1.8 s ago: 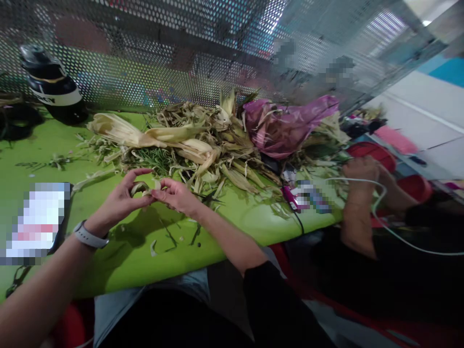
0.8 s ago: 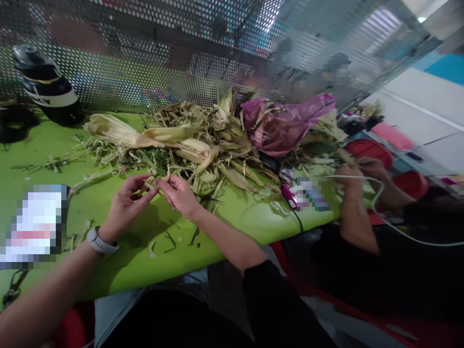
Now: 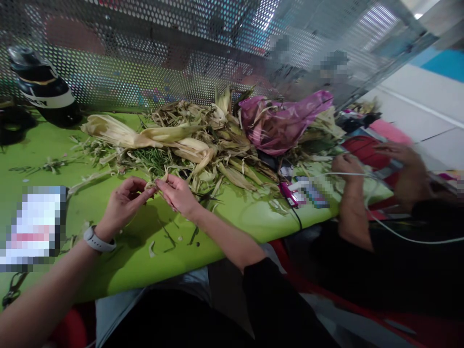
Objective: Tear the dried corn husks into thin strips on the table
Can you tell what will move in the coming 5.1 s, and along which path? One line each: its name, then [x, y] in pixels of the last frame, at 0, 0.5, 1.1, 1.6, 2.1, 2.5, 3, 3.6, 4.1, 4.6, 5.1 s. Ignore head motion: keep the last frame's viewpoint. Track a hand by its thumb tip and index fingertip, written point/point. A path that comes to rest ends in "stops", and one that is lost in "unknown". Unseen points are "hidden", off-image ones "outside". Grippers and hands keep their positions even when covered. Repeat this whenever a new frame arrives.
small pale corn husk strip: [152, 185] [150, 178] [151, 182] [155, 185] [155, 185] [155, 186] [156, 187] [154, 185] [155, 187] [155, 190] [160, 192]
left hand: [155, 192]/[148, 189] [146, 183]/[139, 183] [151, 186]/[143, 186] [155, 195]/[151, 191] [152, 192]/[149, 189] [151, 192]/[149, 189] [154, 194]/[152, 191] [153, 193]/[150, 190] [152, 194]/[152, 192] [149, 199]/[154, 199] [155, 200]/[157, 196]
right hand: [155, 179]/[160, 188] [158, 179]/[160, 176] [158, 182]/[159, 188] [156, 195]/[161, 201] [157, 191]/[158, 192] [155, 196]/[159, 191] [155, 196]/[163, 192] [156, 194]/[157, 189] [157, 190]/[157, 189] stops

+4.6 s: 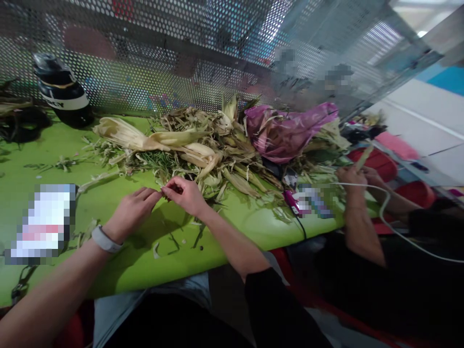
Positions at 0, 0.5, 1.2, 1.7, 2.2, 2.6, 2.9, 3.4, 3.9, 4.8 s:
small pale corn husk strip: [162, 191] [167, 193] [171, 206] [172, 208] [159, 190] [163, 195] [161, 193] [160, 194] [155, 185] [149, 179]
left hand: [156, 200]/[161, 200] [162, 201]/[164, 197] [168, 209]/[168, 214] [170, 214]/[174, 216] [164, 194]/[164, 199] [168, 199]/[164, 208] [168, 198]/[162, 206] [169, 199]/[165, 206] [159, 186]/[157, 194] [153, 183]/[157, 178]
right hand: [161, 191]/[165, 192] [164, 190]/[166, 193] [165, 190]/[167, 193] [165, 186]/[168, 189] [167, 185]/[167, 187] [167, 183]/[170, 188] [171, 179]/[170, 188] [163, 188]/[165, 190] [164, 186]/[171, 195] [155, 198]/[160, 199]

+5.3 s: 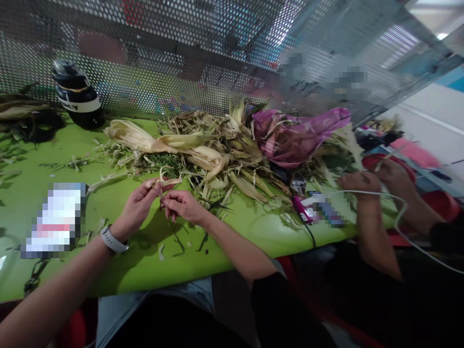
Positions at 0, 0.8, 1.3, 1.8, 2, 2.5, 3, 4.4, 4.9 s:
small pale corn husk strip: [161, 184] [158, 186] [162, 200] [171, 206] [173, 209] [167, 194] [170, 199] [163, 186] [164, 186]
left hand: [164, 186]/[168, 185] [166, 191]/[161, 187] [174, 209]/[175, 205] [172, 201]/[171, 210] [176, 207]/[169, 219] [168, 192]/[171, 196] [173, 197]/[169, 205] [169, 188]/[168, 189] [163, 184]/[165, 186]
right hand: [160, 203]/[163, 208] [168, 191]/[173, 203] [168, 197]/[164, 186] [170, 190]/[165, 191] [168, 191]/[165, 193] [172, 187]/[175, 195] [175, 183]/[179, 187] [154, 210]/[160, 214] [180, 184]/[182, 195]

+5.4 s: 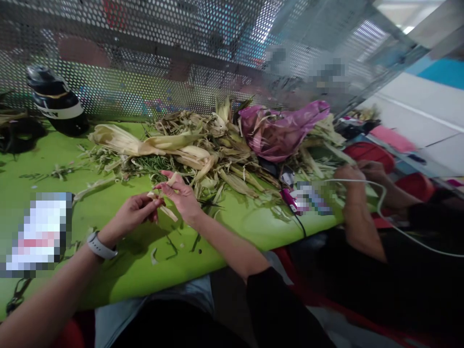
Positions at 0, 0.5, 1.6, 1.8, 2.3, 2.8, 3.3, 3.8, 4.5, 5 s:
small pale corn husk strip: [160, 199] [159, 199] [160, 200] [160, 200] [155, 194] [152, 191] [149, 188] [147, 185] [153, 194] [158, 193]
left hand: [166, 203]/[159, 213] [163, 201]/[158, 211] [161, 202]/[162, 210] [162, 205]/[160, 216] [156, 194]/[158, 199] [151, 189]/[151, 190] [150, 188]/[150, 191] [151, 192]/[152, 186] [155, 198]/[149, 182] [151, 199]/[158, 194]
right hand: [161, 186]/[157, 189] [167, 180]/[162, 184] [164, 186]/[168, 194] [163, 186]/[168, 195] [163, 188]/[171, 198] [169, 184]/[172, 186] [165, 189]/[164, 180] [153, 201]/[153, 199] [165, 184]/[166, 185] [168, 192]/[167, 196]

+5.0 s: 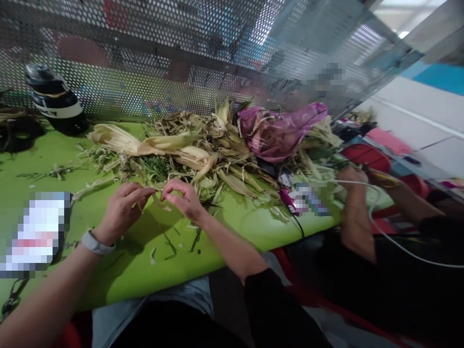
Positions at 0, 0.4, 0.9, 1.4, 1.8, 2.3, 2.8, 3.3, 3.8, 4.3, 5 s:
small pale corn husk strip: [157, 193] [159, 207] [163, 194] [164, 196] [142, 184] [145, 183] [146, 184] [145, 185] [148, 184] [149, 190] [149, 186]
left hand: [150, 199]/[157, 194] [157, 209]/[165, 209] [155, 202]/[149, 172] [160, 203]/[161, 192] [143, 185]/[137, 179] [145, 188]/[138, 180] [146, 189]/[131, 167] [145, 187]/[138, 176] [150, 191]/[147, 182] stops
right hand: [167, 192]/[166, 196] [161, 185]/[160, 190] [163, 183]/[166, 190] [163, 185]/[162, 182] [152, 193]/[152, 201] [150, 203]/[152, 206] [147, 201]/[151, 206] [145, 202]/[150, 208] [154, 199]/[153, 196] [156, 195]/[154, 195] [156, 191]/[157, 189]

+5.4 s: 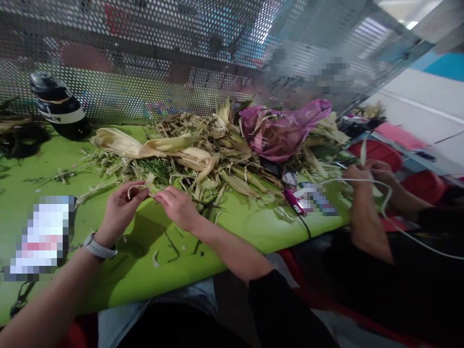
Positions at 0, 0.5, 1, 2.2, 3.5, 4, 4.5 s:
small pale corn husk strip: [147, 189] [151, 195] [154, 194] [152, 191] [155, 194] [153, 193] [152, 196]
left hand: [150, 194]/[147, 184] [154, 203]/[159, 200] [157, 199]/[159, 197] [152, 191]/[150, 188] [160, 202]/[159, 194] [155, 197]/[151, 194] [158, 200]/[154, 193]
right hand: [155, 199]/[156, 198] [156, 195]/[159, 197] [159, 189]/[166, 189] [156, 201]/[159, 205] [158, 193]/[161, 191] [157, 199]/[154, 196] [154, 204]/[156, 195]

